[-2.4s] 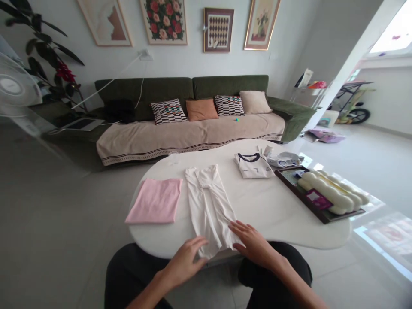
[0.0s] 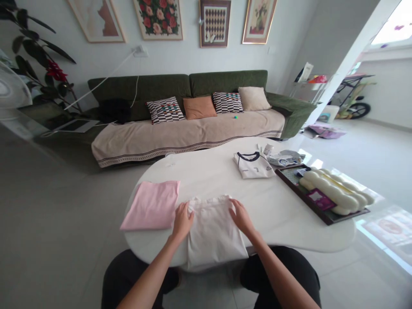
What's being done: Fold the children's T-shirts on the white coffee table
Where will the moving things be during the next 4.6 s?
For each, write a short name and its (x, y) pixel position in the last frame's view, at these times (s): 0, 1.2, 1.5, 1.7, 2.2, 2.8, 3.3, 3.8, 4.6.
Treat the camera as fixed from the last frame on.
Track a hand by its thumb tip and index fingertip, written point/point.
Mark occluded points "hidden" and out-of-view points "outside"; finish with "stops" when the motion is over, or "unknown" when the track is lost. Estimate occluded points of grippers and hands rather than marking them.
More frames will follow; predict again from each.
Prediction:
white T-shirt with pink print: (213, 233) (216, 211) (220, 205) (218, 205) (226, 214) (229, 214) (255, 175) (254, 162) (258, 165)
left hand: (193, 214)/(191, 204) (201, 229)/(210, 222) (199, 208)/(202, 198) (201, 220)/(201, 209) (219, 216)/(220, 212) (208, 219)/(213, 217) (236, 178)/(238, 176) (248, 173)/(241, 170) (178, 216)/(177, 206)
right hand: (231, 211)/(229, 201) (253, 205)/(251, 195) (214, 235)/(209, 223) (233, 237)/(220, 229) (248, 211)/(247, 205) (244, 220)/(239, 218) (265, 178)/(261, 175) (268, 169)/(268, 164) (274, 231)/(266, 225)

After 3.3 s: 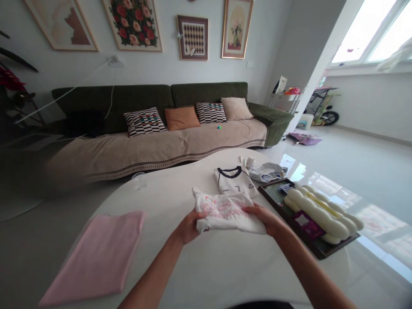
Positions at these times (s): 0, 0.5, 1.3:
white T-shirt with pink print: (227, 212) (234, 182) (234, 191)
left hand: (206, 214)/(211, 208) (228, 195)/(221, 190) (128, 275)/(131, 256)
right hand: (242, 209)/(239, 203) (250, 188)/(250, 181) (256, 287)/(248, 276)

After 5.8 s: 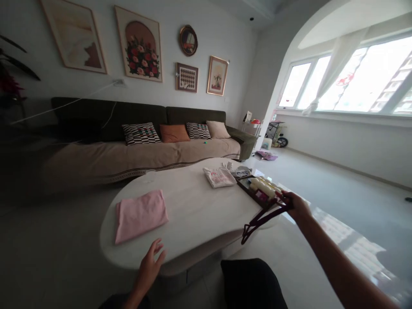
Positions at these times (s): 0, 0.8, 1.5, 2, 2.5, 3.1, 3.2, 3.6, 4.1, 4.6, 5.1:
smartphone with maroon strap: (284, 201) (237, 208) (235, 209) (249, 218) (248, 226) (247, 224) (247, 224) (245, 222) (248, 207) (246, 201) (245, 201)
left hand: (164, 250)/(161, 241) (162, 251)/(156, 247) (231, 233)/(228, 228) (244, 221)/(255, 218) (255, 241)/(239, 215) (261, 250)/(242, 214) (261, 250)/(242, 214) (248, 231)/(239, 213) (250, 210)/(252, 210) (196, 220)/(190, 218) (152, 224)/(149, 219)
right hand: (274, 187)/(275, 186) (246, 215)/(246, 217) (236, 215)/(243, 209) (246, 228)/(264, 213) (258, 231)/(255, 220) (269, 217)/(253, 216) (268, 217)/(253, 216) (262, 216)/(251, 214) (248, 216)/(262, 202) (249, 209)/(252, 198) (244, 210)/(249, 201)

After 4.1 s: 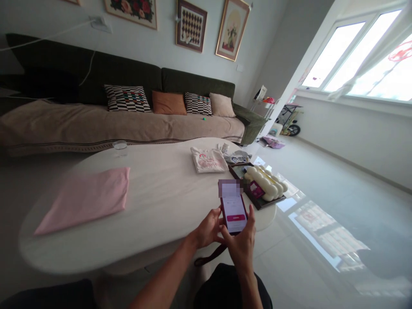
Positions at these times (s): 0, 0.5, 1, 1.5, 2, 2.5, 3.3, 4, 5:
pink T-shirt with colorful print: (89, 197) (89, 197) (89, 196) (109, 213) (102, 228) (100, 228) (77, 43) (156, 198) (161, 201)
smartphone with maroon strap: (233, 208) (234, 194) stops
plain white folded T-shirt: hidden hidden hidden hidden hidden hidden (22, 209) (82, 237) hidden
left hand: (231, 219)/(235, 217) (153, 218)/(151, 211) (97, 213)/(98, 204) (117, 239)/(122, 223) (88, 224)/(85, 213) (97, 199)/(100, 198) (36, 72)/(56, 71) (96, 218)/(104, 206) unknown
right hand: (228, 225)/(252, 207) (235, 206)/(243, 193) (227, 209)/(238, 197) (166, 248)/(166, 228) (140, 232)/(138, 219) (144, 199)/(142, 187) (176, 103)/(180, 100) (205, 216)/(203, 210) (211, 220)/(205, 217)

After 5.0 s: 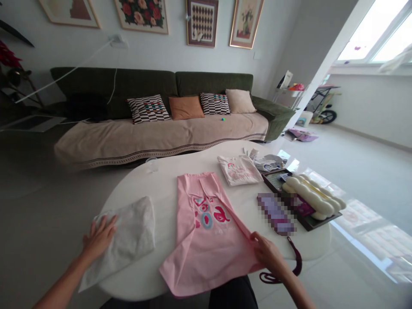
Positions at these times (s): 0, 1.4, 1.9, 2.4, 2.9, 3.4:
pink T-shirt with colorful print: (207, 232) (199, 229) (201, 227) (196, 219) stops
right hand: (258, 247)/(249, 241) (233, 198)/(234, 187) (225, 190)/(221, 183) (214, 192)/(215, 184) (199, 199)/(201, 188) (218, 230)/(220, 214)

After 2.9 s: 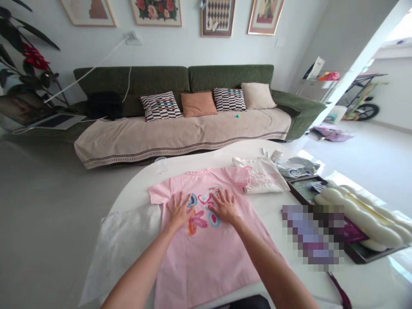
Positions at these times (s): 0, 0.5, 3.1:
left hand: (193, 207)/(190, 195) (198, 250)/(199, 231) outside
right hand: (210, 206)/(213, 193) (233, 247)/(236, 227) unknown

